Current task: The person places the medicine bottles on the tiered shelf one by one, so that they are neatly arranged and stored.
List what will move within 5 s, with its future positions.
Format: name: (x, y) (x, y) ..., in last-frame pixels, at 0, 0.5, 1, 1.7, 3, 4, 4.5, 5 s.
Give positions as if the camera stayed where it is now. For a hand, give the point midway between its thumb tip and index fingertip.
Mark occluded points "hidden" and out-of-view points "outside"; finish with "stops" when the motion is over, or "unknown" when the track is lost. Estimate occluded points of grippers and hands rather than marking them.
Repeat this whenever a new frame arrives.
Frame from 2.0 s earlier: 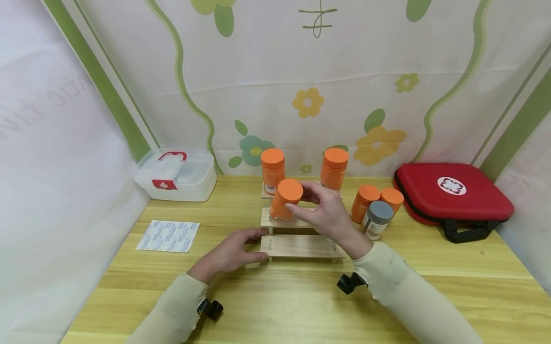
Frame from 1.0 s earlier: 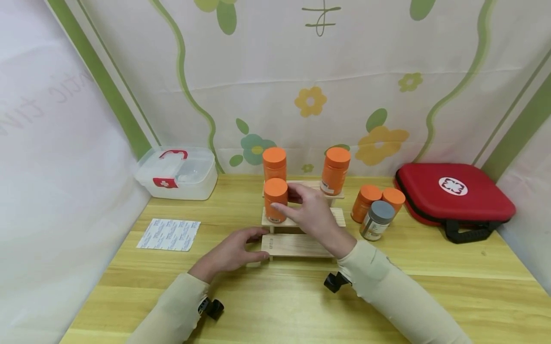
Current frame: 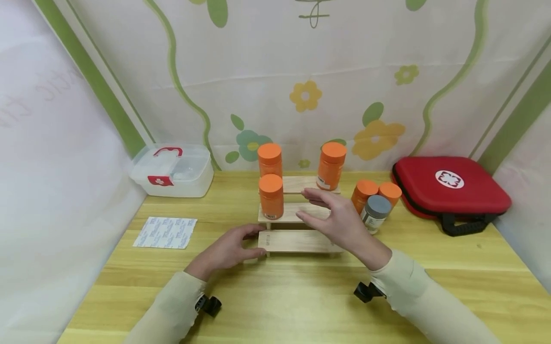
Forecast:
right hand: (301, 205) (330, 208) (360, 208) (382, 214) stops

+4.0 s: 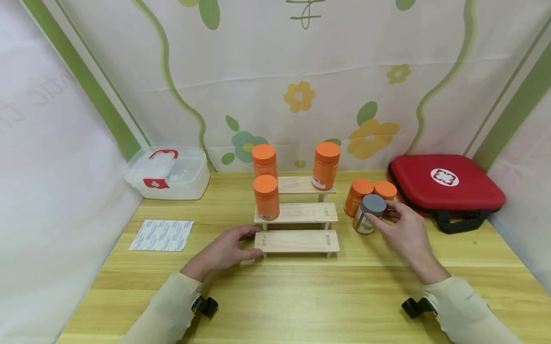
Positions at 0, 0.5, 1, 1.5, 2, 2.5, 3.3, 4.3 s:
gray-capped medicine bottle: (369, 213) (369, 214) (369, 214) (369, 213) (368, 207) (364, 199) (342, 195) (326, 196)
right hand: (376, 210) (376, 211) (376, 211) (377, 209) (377, 204) (373, 195) (352, 192) (333, 192)

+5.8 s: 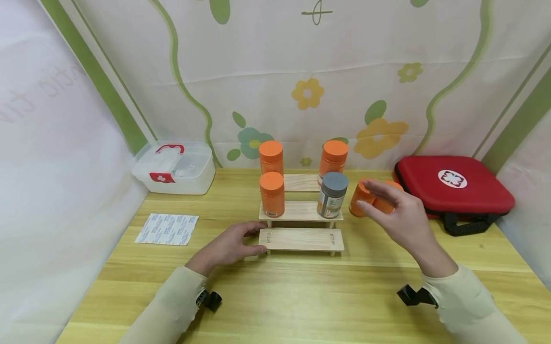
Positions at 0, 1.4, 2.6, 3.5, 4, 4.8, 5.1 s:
orange medicine bottle: (387, 198) (387, 198) (392, 202) (390, 202) (392, 202) (402, 205) (406, 206)
right hand: (363, 195) (406, 198) (396, 195) (394, 195) (396, 195) (409, 199) (412, 200)

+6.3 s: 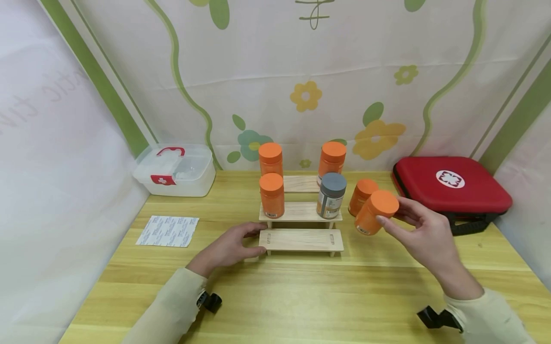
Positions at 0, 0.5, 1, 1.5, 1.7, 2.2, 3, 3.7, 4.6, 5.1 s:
orange medicine bottle: (376, 212) (360, 217) (338, 222) (319, 223) (310, 221) (291, 223) (274, 225) stops
right hand: (387, 212) (368, 218) (346, 225) (327, 224) (319, 222) (298, 224) (277, 223) (274, 224) (289, 225) (301, 228)

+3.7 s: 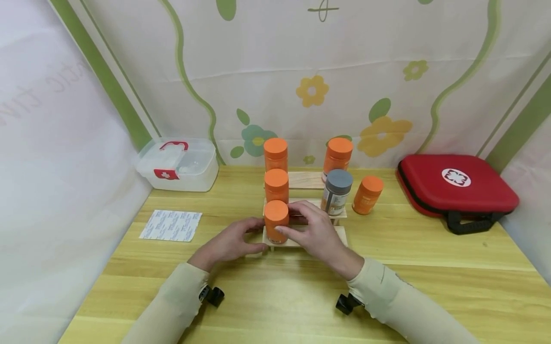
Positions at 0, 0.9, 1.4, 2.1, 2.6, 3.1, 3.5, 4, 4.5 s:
right hand: (279, 221) (293, 222) (306, 225) (322, 227) (337, 228) (356, 225) (369, 218) (378, 210) (384, 200)

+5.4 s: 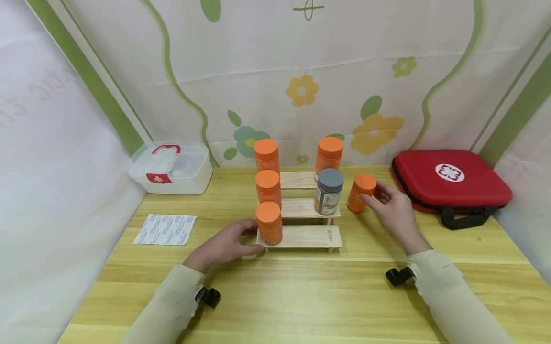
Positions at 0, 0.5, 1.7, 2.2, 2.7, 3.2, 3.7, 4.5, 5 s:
orange medicine bottle: (362, 193) (360, 193) (358, 194) (362, 197) (366, 199) (368, 205) (364, 211) (346, 222) (333, 225)
right hand: (369, 187) (366, 187) (364, 189) (367, 191) (373, 195) (376, 203) (373, 211) (356, 220) (342, 223)

